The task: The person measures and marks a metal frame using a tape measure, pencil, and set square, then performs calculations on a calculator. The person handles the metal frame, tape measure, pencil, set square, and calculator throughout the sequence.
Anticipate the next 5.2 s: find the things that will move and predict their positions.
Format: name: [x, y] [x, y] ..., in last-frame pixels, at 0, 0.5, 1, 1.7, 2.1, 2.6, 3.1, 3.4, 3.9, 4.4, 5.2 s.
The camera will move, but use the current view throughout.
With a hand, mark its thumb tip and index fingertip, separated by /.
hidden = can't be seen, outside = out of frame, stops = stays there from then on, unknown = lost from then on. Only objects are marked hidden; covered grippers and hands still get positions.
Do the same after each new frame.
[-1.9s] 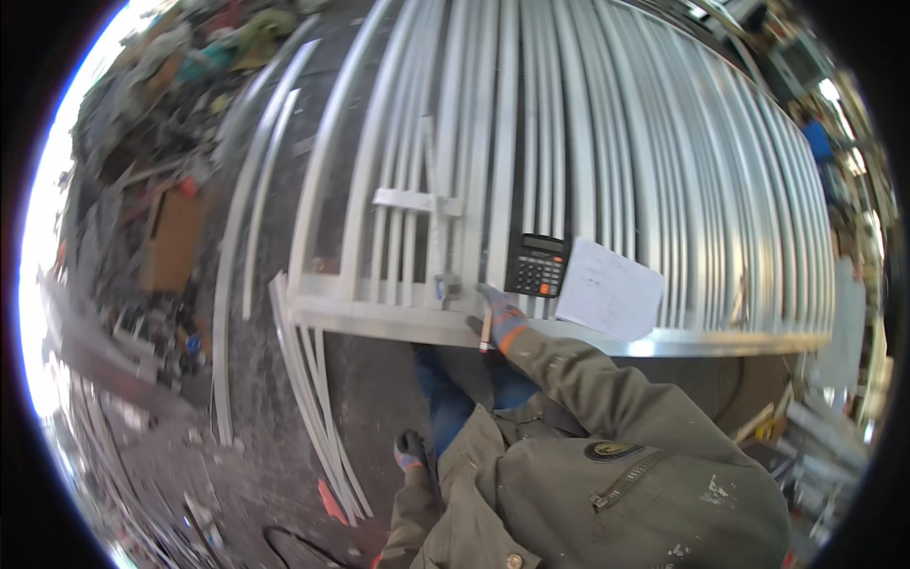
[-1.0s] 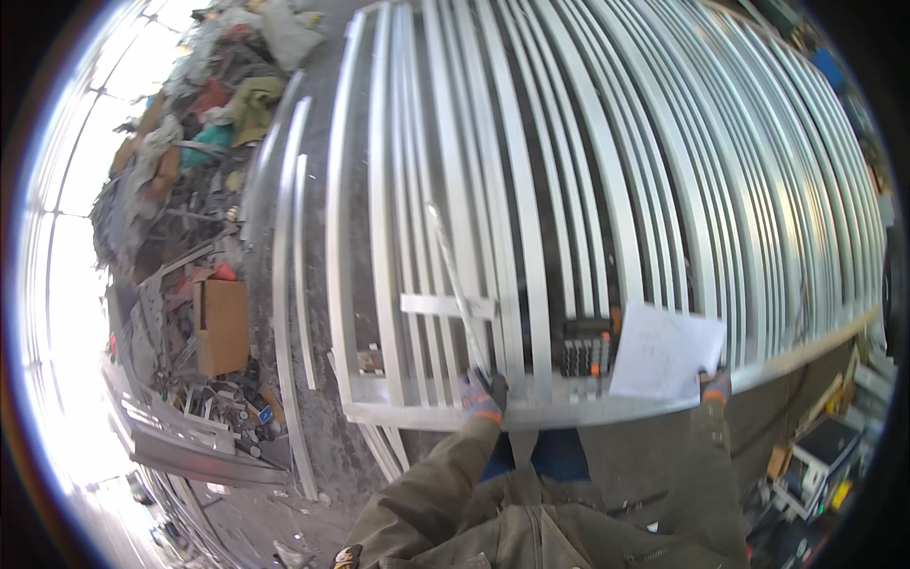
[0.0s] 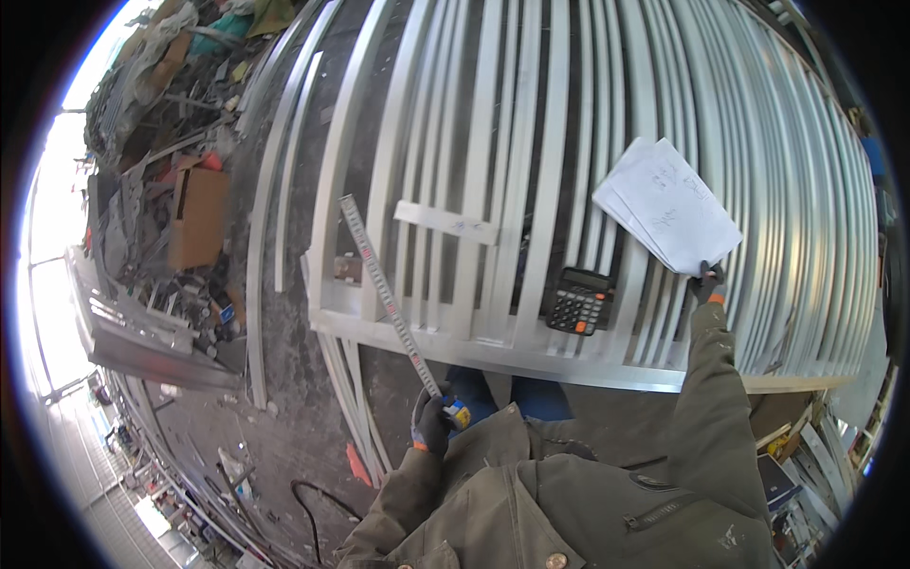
blue and yellow tape measure: [455, 413] [469, 397] [470, 409] [496, 417] [499, 401] [506, 322] [530, 187] [520, 199] stops
wooden pencil with red eraser: [590, 385] [506, 393] [503, 421] [512, 428] [510, 412] [509, 343] [529, 197] [509, 312] [399, 382] [396, 381] [386, 375]
short aluminum square tube: [446, 222] [446, 222] [446, 222] [446, 222] [446, 222] [446, 222] [455, 226] [421, 279] [352, 344] stops
left hand: [437, 399]/[444, 387] [447, 384]/[454, 375] [473, 363]/[481, 365] [395, 356]/[406, 363] [388, 355]/[397, 363] [366, 260]/[374, 258] [413, 228]/[417, 195] [374, 292]/[376, 263] [326, 352]/[310, 320] [320, 343]/[314, 329] [310, 343]/[307, 334]
right hand: [706, 263]/[710, 261] [491, 375]/[489, 372] [473, 409]/[471, 400] [500, 411]/[506, 402] [501, 400]/[508, 387] [496, 328]/[512, 306] [532, 189]/[541, 178] [495, 296]/[506, 273] [397, 369]/[404, 358] [396, 368]/[404, 357] [387, 366]/[395, 353]

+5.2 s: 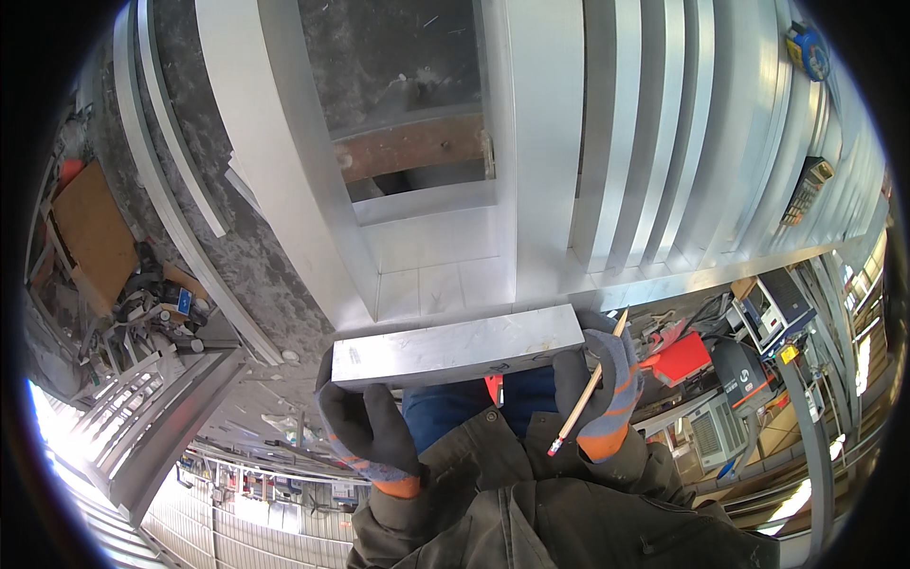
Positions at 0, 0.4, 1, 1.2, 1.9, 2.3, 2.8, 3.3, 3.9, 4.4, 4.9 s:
short aluminum square tube: [458, 349] [446, 353] [445, 352] [442, 354] [442, 355] [474, 367] [486, 350] [475, 352] stops
left hand: [371, 385]/[350, 368] [370, 385]/[347, 364] [365, 386]/[340, 363] [364, 387]/[335, 361] [362, 386]/[335, 362] [395, 397]/[372, 372] [400, 386]/[381, 367] [381, 392]/[367, 372] [384, 392]/[373, 382] [400, 390]/[375, 374] [394, 390]/[369, 370]
right hand: [563, 355]/[583, 334] [550, 364]/[570, 341] [545, 363]/[571, 337] [546, 365]/[571, 339] [542, 366]/[567, 336] [571, 373]/[594, 353] [583, 360]/[609, 341] [571, 358]/[596, 338] stops

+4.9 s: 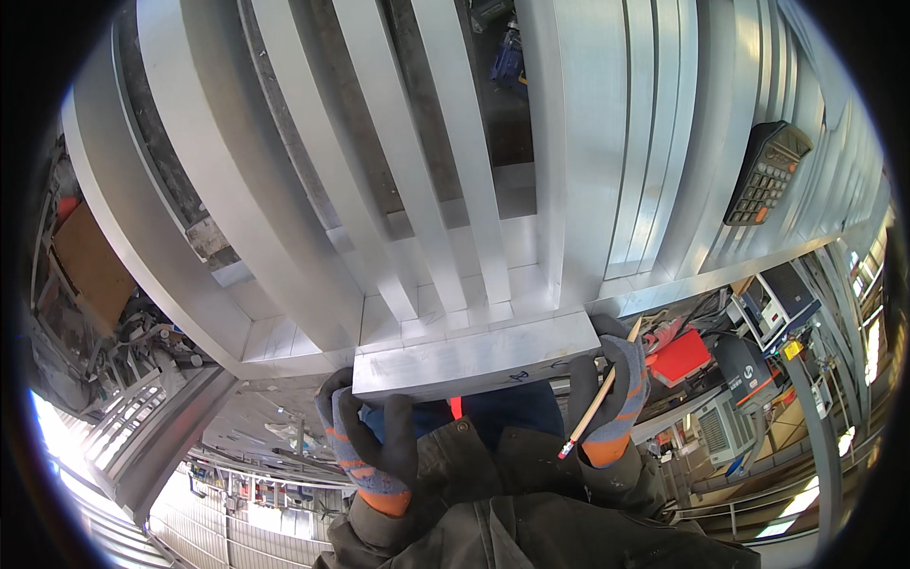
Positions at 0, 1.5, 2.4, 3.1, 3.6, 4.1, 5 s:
wooden pencil with red eraser: [601, 390] [452, 420] [456, 418] [450, 423] [454, 418] [456, 414] [413, 364]
short aluminum square tube: [476, 360] [332, 379] [335, 378] [329, 380] [329, 378] [343, 374] [336, 373]
left hand: [398, 399]/[372, 379] [283, 401]/[265, 384] [296, 401]/[265, 377] [286, 401]/[258, 381] [282, 401]/[253, 379] [380, 397]/[377, 377] [375, 397]/[377, 380]
right hand: [575, 356]/[597, 338] [436, 384]/[433, 366] [434, 384]/[445, 371] [437, 385]/[434, 370] [438, 386]/[437, 368] [433, 381]/[441, 366] [390, 351]/[376, 318]

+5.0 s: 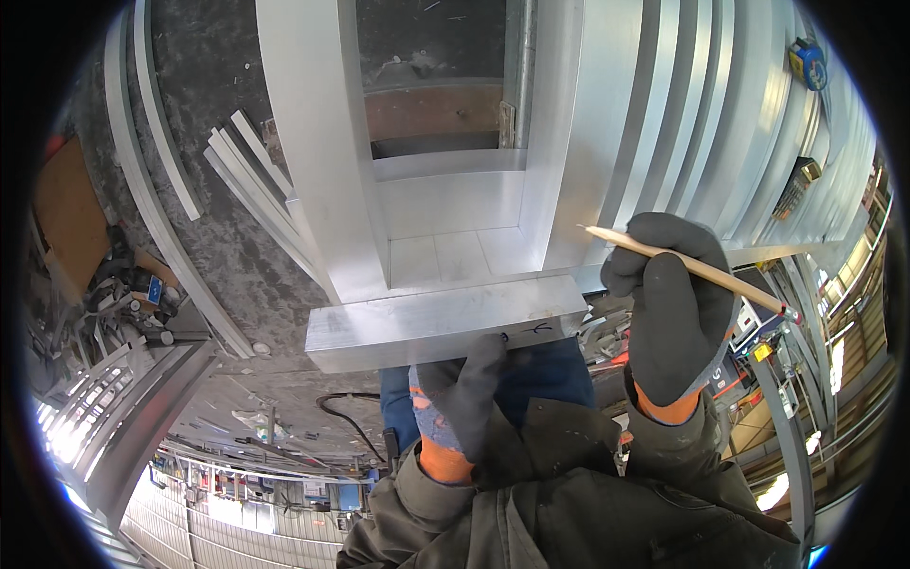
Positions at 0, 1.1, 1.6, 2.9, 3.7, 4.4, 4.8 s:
wooden pencil with red eraser: [688, 265] [580, 306] [577, 307] [532, 308] [582, 293] [672, 252] [672, 250]
left hand: [503, 348]/[500, 330] [505, 348]/[504, 328] [500, 356]/[509, 333] [504, 355]/[501, 332] [506, 349]/[506, 331] [488, 340]/[484, 321] [489, 337]/[487, 319]
right hand: [648, 260]/[637, 228] [514, 314]/[499, 289] [501, 310]/[501, 296] [469, 325]/[449, 296] [523, 277]/[516, 253] [655, 219]/[664, 207] [655, 218]/[662, 207]

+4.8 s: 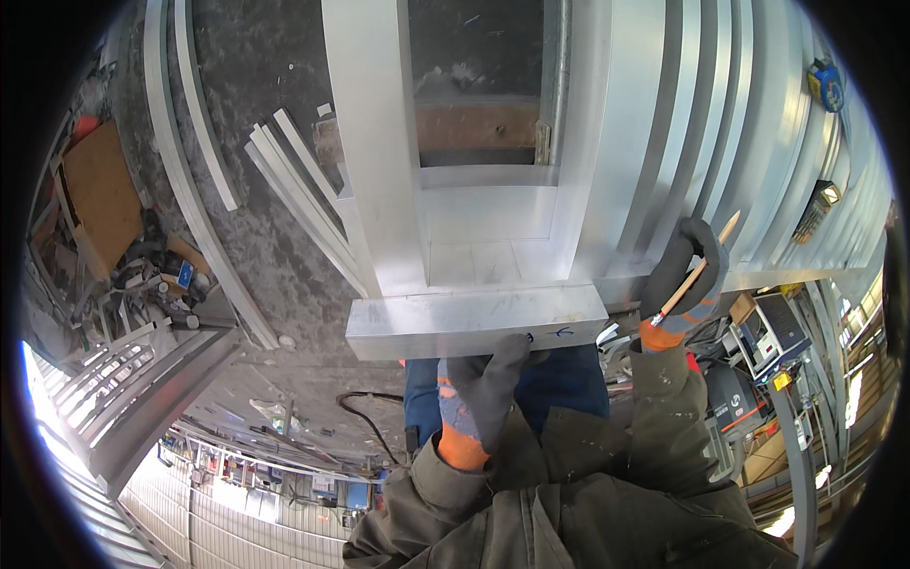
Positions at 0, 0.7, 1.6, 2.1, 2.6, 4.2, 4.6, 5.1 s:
wooden pencil with red eraser: [697, 269] [693, 269] [681, 260] [683, 258] [749, 309] [705, 326] [817, 301] [789, 338]
short aluminum square tube: [476, 323] [484, 334] [538, 412] [533, 410] [533, 410] [741, 4] stops
metal triangular set square: hidden hidden hidden hidden hidden [855, 259] [855, 259] [788, 262]
left hand: [521, 341]/[521, 323] [535, 371]/[527, 353] [569, 441]/[561, 413] [564, 441]/[555, 409] [561, 440]/[550, 406] [562, 89]/[564, 54] [559, 263]/[554, 246] [591, 372]/[583, 360]
right hand: [682, 238]/[689, 227] [679, 237]/[687, 225] [667, 231]/[678, 217] [666, 231]/[677, 214] [763, 268]/[763, 243] [707, 321]/[716, 307] [821, 296]/[825, 295] [833, 209]/[837, 208]

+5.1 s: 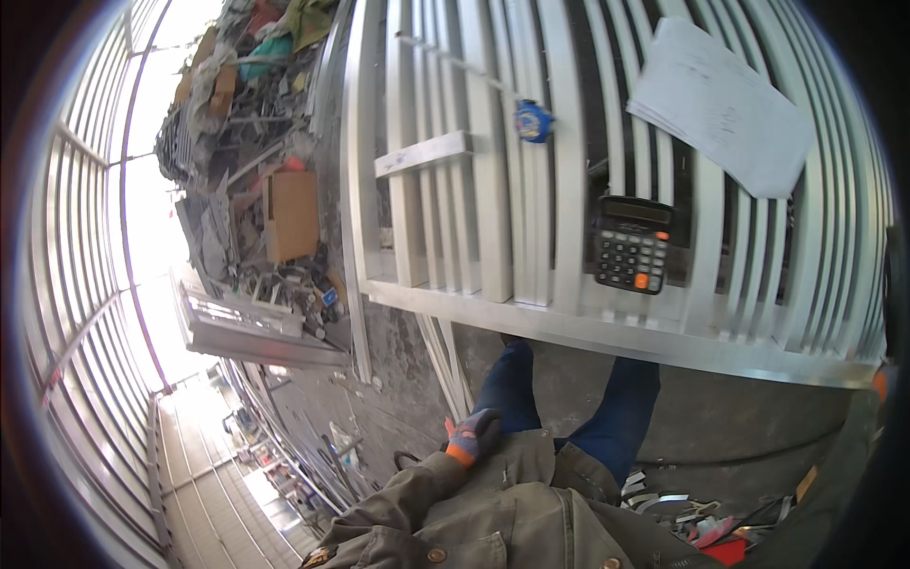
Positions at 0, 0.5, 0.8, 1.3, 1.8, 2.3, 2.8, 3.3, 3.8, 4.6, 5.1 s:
wooden pencil with red eraser: [705, 439] [526, 440] [390, 387] [388, 340] [409, 315] [404, 317] [407, 318] [407, 317] [408, 317] [407, 316] [389, 340]
metal triangular set square: [734, 348] [521, 345] [354, 346] [402, 304] [438, 279] [428, 279] [425, 278] [430, 279] stops
left hand: [491, 420]/[494, 412] [417, 419]/[419, 388] [333, 381]/[340, 376] [365, 332]/[361, 313] [379, 309]/[367, 260] stops
right hand: [865, 278]/[872, 276] [515, 410]/[516, 402] [383, 382]/[385, 369] [375, 328]/[377, 332] [397, 303]/[392, 315] [394, 304]/[388, 316] [394, 307]/[388, 318] [395, 305]/[390, 317] [395, 305]/[391, 318] [395, 302]/[391, 317] [392, 324]/[397, 326]

